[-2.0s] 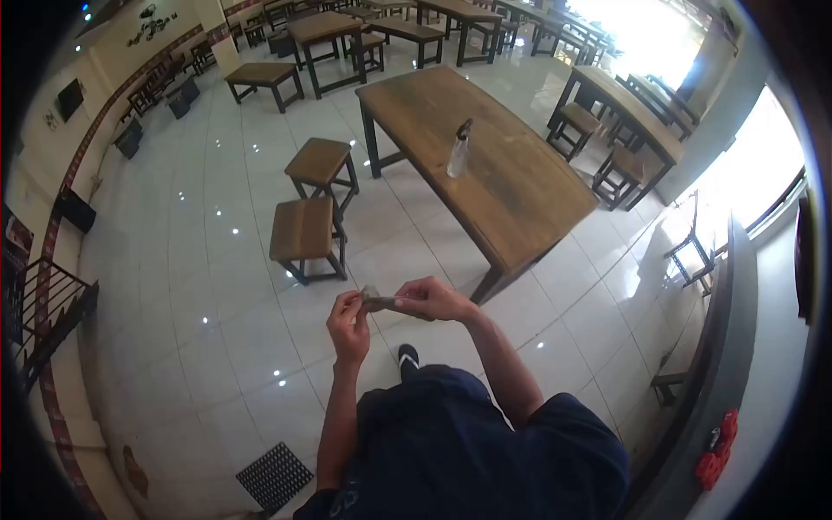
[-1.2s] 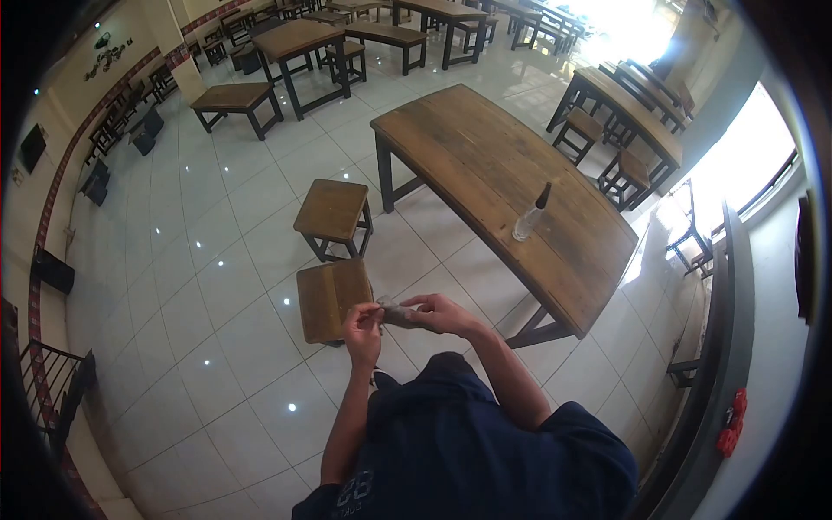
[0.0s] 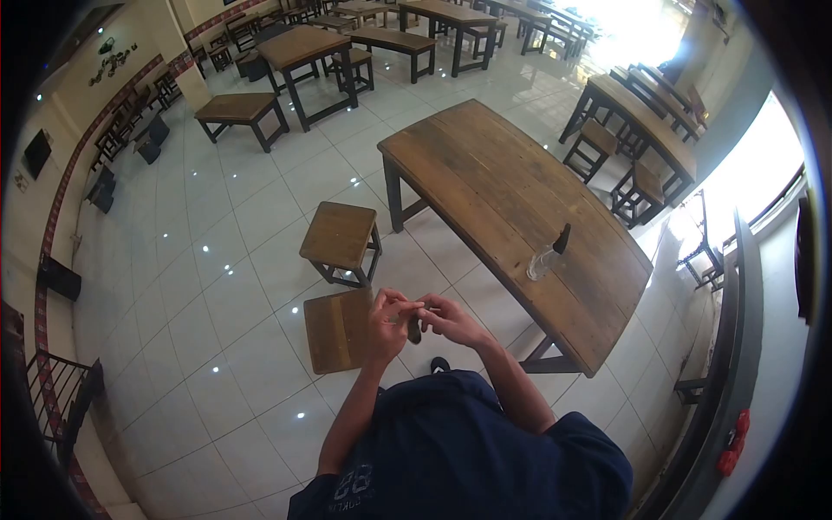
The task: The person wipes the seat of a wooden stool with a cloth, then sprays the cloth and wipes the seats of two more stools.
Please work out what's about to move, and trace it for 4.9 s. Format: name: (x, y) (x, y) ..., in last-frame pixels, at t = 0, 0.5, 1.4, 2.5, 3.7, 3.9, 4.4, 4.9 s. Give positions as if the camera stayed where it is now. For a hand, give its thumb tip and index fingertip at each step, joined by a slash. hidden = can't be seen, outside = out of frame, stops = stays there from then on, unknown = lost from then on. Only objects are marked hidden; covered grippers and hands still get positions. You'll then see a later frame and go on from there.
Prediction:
grey-brown cleaning cloth: (415, 325) (438, 311) (423, 335) (421, 319) (409, 247) (400, 265) (405, 298) (407, 291)
left hand: (411, 308)/(416, 300) (393, 295)/(395, 296) (386, 295)/(382, 289) (374, 285)/(387, 285) (354, 276)/(317, 226) (350, 260)/(348, 250) (342, 296)/(345, 295) (348, 290)/(355, 272)
right hand: (422, 307)/(418, 310) (475, 280)/(472, 289) (408, 306)/(415, 316) (437, 310)/(448, 326) (470, 260)/(460, 255) (460, 250)/(448, 246) (462, 266)/(449, 271) (458, 264)/(444, 265)

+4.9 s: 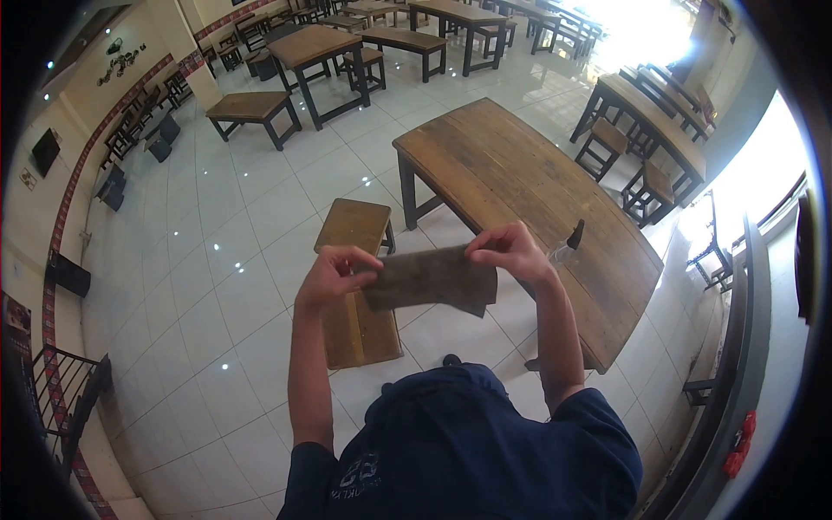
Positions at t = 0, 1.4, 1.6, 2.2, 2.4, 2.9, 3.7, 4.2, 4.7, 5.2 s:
grey-brown cleaning cloth: (430, 279) (442, 305) (441, 306) (432, 269) (415, 264) (431, 281) (432, 291) (437, 309) (433, 299) (434, 296)
left hand: (371, 280)/(377, 261) (439, 285)/(426, 274) (439, 288)/(427, 273) (422, 256)/(404, 237) (412, 246)/(384, 217) (378, 267)/(420, 258) (419, 278)/(432, 276) (423, 299)/(428, 300) (422, 290)/(428, 285) (410, 282)/(418, 278)
right hand: (480, 252)/(467, 253) (439, 279)/(440, 263) (442, 287)/(440, 268) (448, 262)/(445, 215) (434, 275)/(440, 248) (438, 255)/(443, 230) (456, 262)/(438, 278) (449, 293)/(444, 294) (444, 285)/(440, 283) (457, 274)/(448, 275)

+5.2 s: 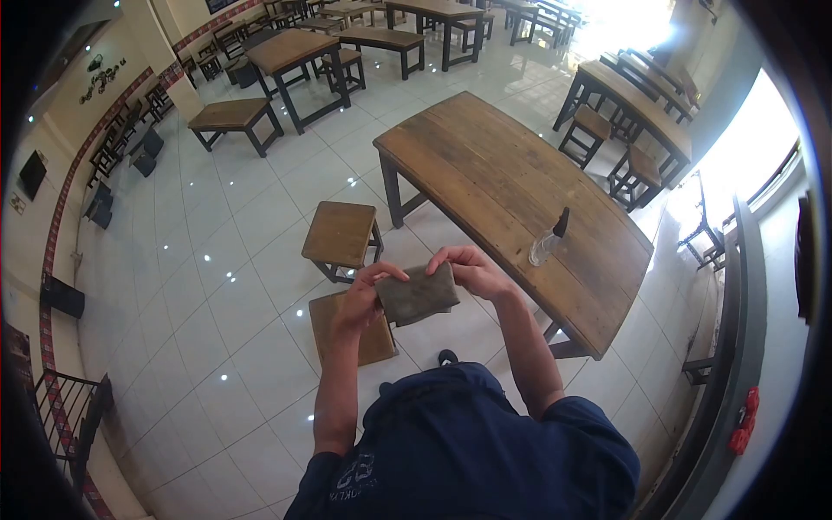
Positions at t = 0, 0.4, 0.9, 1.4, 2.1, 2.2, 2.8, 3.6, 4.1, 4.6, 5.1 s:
grey-brown cleaning cloth: (417, 294) (430, 268) (432, 288) (392, 309) (387, 338) (394, 343) (392, 322) (379, 363) (356, 320) (323, 323) (359, 365)
left hand: (393, 281)/(400, 277) (411, 278)/(423, 270) (429, 298)/(424, 286) (376, 289)/(393, 280) (386, 322)/(392, 316) (387, 324)/(392, 321) (385, 299)/(386, 288) (371, 348)/(367, 342) (325, 378)/(331, 385) (317, 369)/(329, 356) (321, 363)/(331, 362)
right hand: (440, 270)/(431, 272) (460, 252)/(429, 253) (434, 277)/(423, 280) (391, 311)/(390, 312) (390, 336)/(387, 310) (393, 343)/(391, 327) (405, 303)/(400, 275) (370, 355)/(370, 357) (352, 319)/(358, 316) (329, 328)/(315, 322) (366, 367)/(353, 365)

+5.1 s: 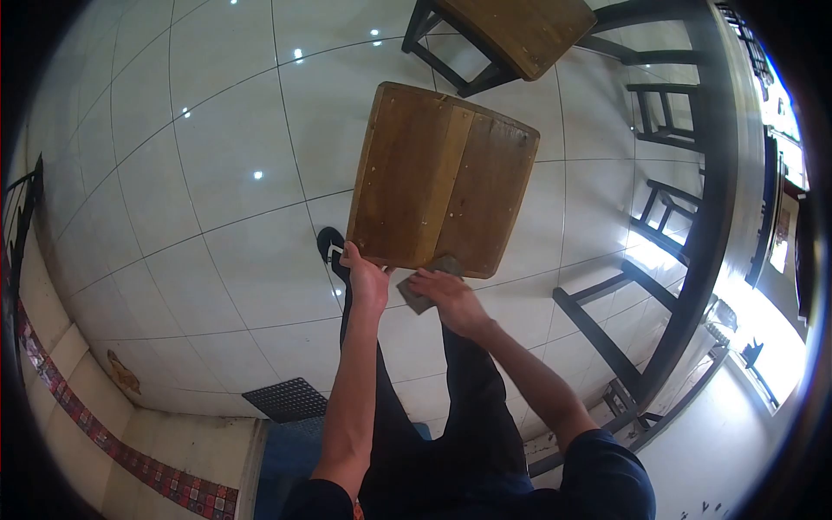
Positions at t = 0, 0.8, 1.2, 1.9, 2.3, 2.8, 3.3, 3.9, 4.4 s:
grey-brown cleaning cloth: (429, 283) (444, 259) (520, 194) (481, 270) (398, 311) (424, 267) (400, 197) (385, 222) (458, 125)
left hand: (343, 241)/(361, 233) (348, 239)/(361, 240) (347, 239)/(358, 244) (346, 241)/(363, 227) (343, 242)/(357, 247) (342, 246)/(345, 247) (337, 243)/(354, 245) (347, 251)/(348, 251) (348, 255)/(346, 249)
right hand: (442, 296)/(417, 279) (452, 276)/(428, 253) (528, 204)/(526, 179) (472, 288)/(468, 258) (400, 324)/(409, 309) (409, 281)/(421, 252) (410, 203)/(413, 184) (406, 239)/(378, 221) (466, 150)/(447, 120)

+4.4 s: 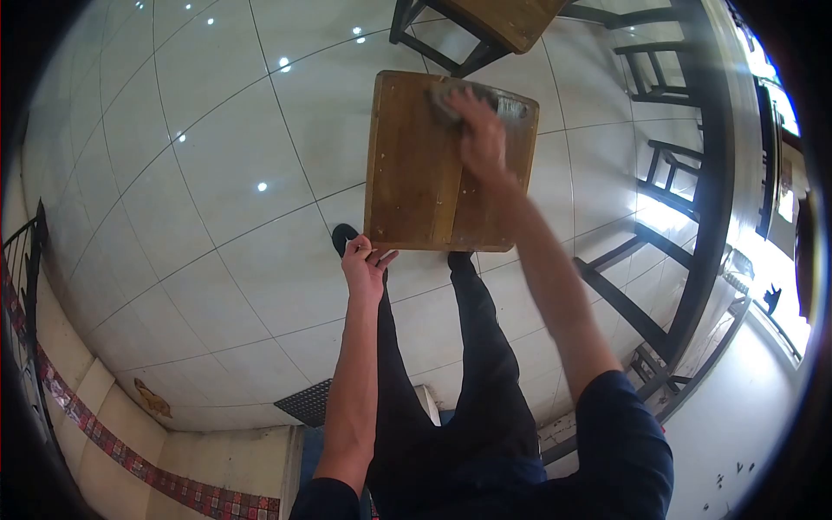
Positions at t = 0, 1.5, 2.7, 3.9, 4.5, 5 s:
grey-brown cleaning cloth: (460, 103) (564, 190) (640, 271) (375, 440) (190, 320) (262, 266)
square wooden stool with a light stripe: (450, 162) (503, 182) (621, 228) stops
clear spray bottle with black nozzle: (746, 277) (746, 277) (746, 277) (735, 323) (746, 220) (753, 154)
left hand: (368, 244)/(366, 238) (419, 215)/(410, 216) (617, 274)/(609, 258) (372, 429)/(378, 411) (163, 317)/(179, 291) (231, 258)/(256, 238)
right hand: (471, 126)/(449, 98) (558, 192)/(555, 192) (650, 267)/(644, 258) (759, 316)/(769, 302) (775, 165)/(766, 156) (750, 106)/(742, 97)

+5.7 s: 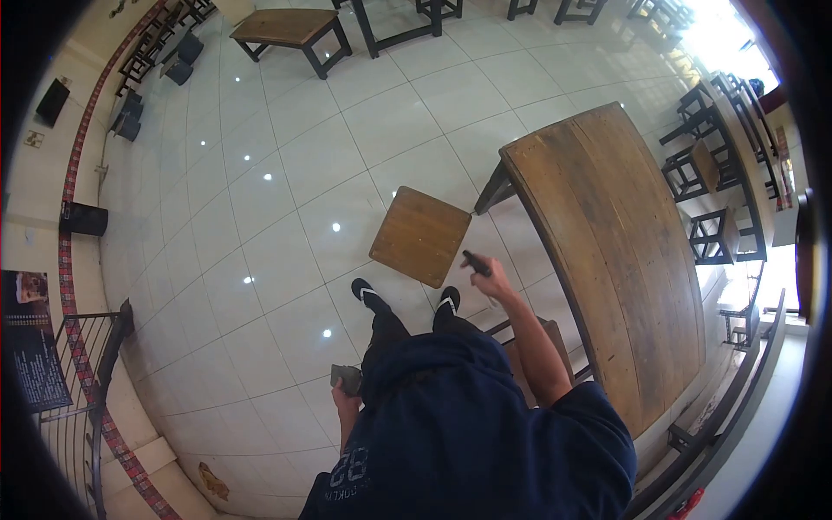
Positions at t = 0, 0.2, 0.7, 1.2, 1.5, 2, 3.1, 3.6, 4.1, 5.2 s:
grey-brown cleaning cloth: (346, 380) (341, 370) (330, 355) (337, 335) (342, 313) (389, 291) (436, 287) (441, 291) (447, 274) (462, 239)
clear spray bottle with black nozzle: (485, 278) (496, 271) (494, 317) (574, 252) (611, 246) stops
left hand: (336, 374)/(345, 371) (332, 365)/(342, 360) (320, 351)/(329, 347) (329, 328)/(335, 323) (336, 308)/(338, 301) (388, 292)/(393, 271) (429, 272)/(433, 263) (440, 269)/(433, 259) (412, 246)/(448, 252) (434, 252)/(453, 235)
right hand: (474, 276)/(468, 271) (488, 266)/(481, 260) (490, 311)/(487, 302) (584, 239)/(592, 228) (630, 222)/(639, 222) (596, 246)/(618, 258) (457, 310)/(454, 281) (447, 300)/(448, 280) (457, 260)/(453, 264) (510, 222)/(460, 219)

